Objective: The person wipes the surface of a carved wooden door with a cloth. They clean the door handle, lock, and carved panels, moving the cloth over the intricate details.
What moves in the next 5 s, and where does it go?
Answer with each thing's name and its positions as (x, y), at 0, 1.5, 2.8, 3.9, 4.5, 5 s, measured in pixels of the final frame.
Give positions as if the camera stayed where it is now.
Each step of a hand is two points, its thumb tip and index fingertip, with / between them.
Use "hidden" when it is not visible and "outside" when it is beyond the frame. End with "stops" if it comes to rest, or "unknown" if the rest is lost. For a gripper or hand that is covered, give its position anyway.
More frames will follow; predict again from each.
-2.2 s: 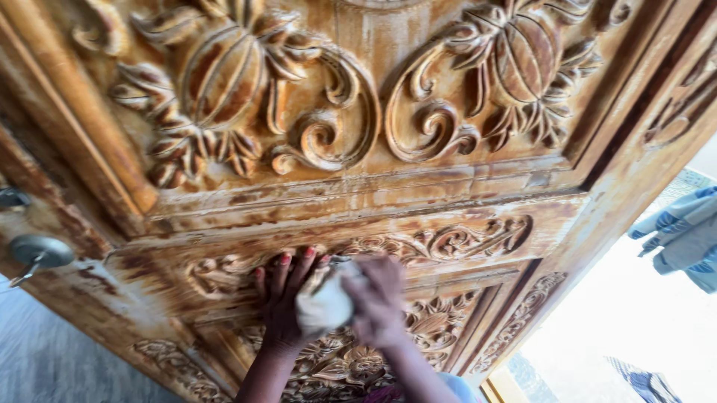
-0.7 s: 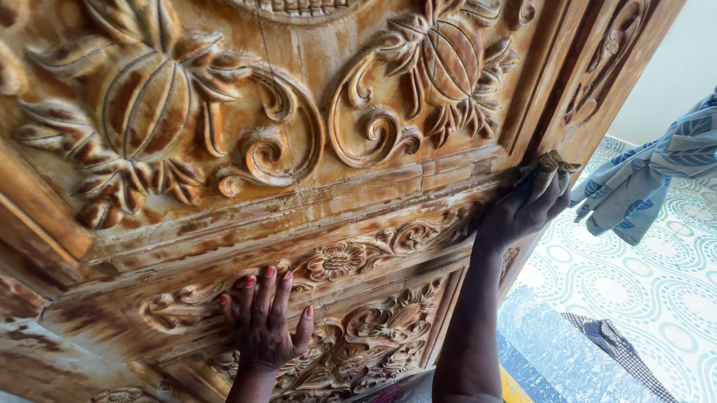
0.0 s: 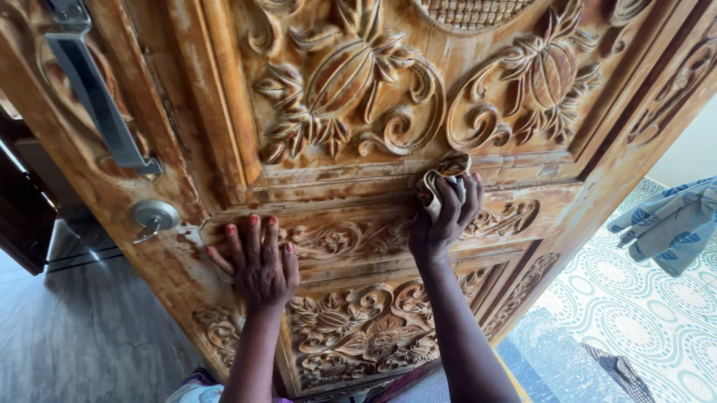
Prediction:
beige wiping cloth: (444, 182) (551, 220) (222, 268) (447, 266) (545, 254) (419, 274)
left hand: (290, 247)/(270, 220) (551, 261)/(570, 222) (215, 284)/(190, 285) (422, 285)/(434, 271) (526, 269)/(536, 255) (389, 289)/(400, 276)
right hand: (423, 201)/(439, 181) (548, 239)/(569, 230) (229, 302)/(199, 287) (452, 275)/(449, 269) (534, 260)/(545, 256) (402, 292)/(412, 276)

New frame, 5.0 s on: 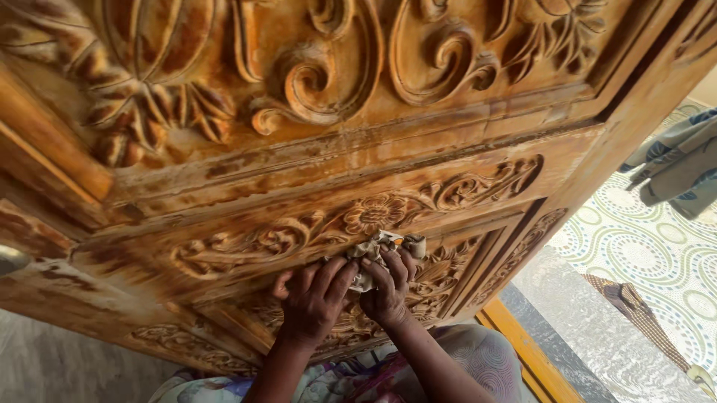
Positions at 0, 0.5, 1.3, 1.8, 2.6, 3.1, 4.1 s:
beige wiping cloth: (375, 255) (235, 308) (251, 296) (346, 258) (557, 204) (530, 174) (234, 301)
left hand: (340, 276)/(350, 263) (209, 333)/(203, 328) (209, 328)/(215, 304) (312, 287)/(322, 265) (545, 227)/(554, 207) (511, 202)/(526, 176) (165, 342)/(154, 323)
right hand: (358, 277)/(366, 260) (235, 358)/(209, 329) (283, 329)/(250, 312) (375, 274)/(355, 274) (562, 220)/(574, 209) (482, 220)/(526, 185) (247, 340)/(188, 342)

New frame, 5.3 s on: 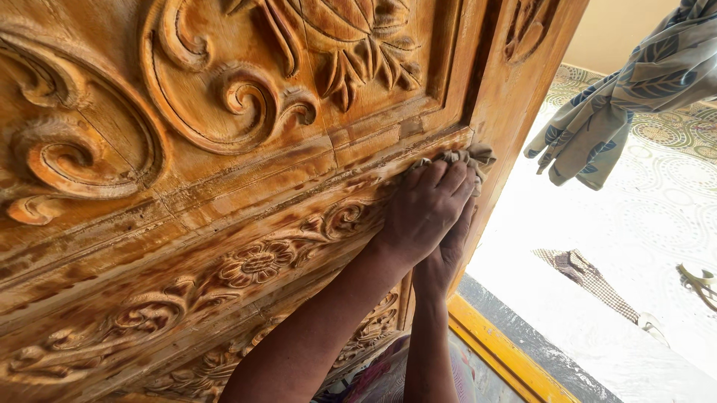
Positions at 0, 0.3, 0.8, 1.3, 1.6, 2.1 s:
beige wiping cloth: (468, 162) (385, 186) (172, 318) outside (157, 363) (318, 264)
left hand: (459, 193)/(471, 164) (369, 232)/(375, 206) (117, 373)/(117, 347) outside (135, 394)/(102, 369) (208, 324)/(207, 307)
right hand: (423, 219)/(467, 194) (367, 243)/(392, 207) (195, 360)/(165, 333) (150, 397)/(109, 401) (204, 361)/(190, 350) (321, 279)/(349, 258)

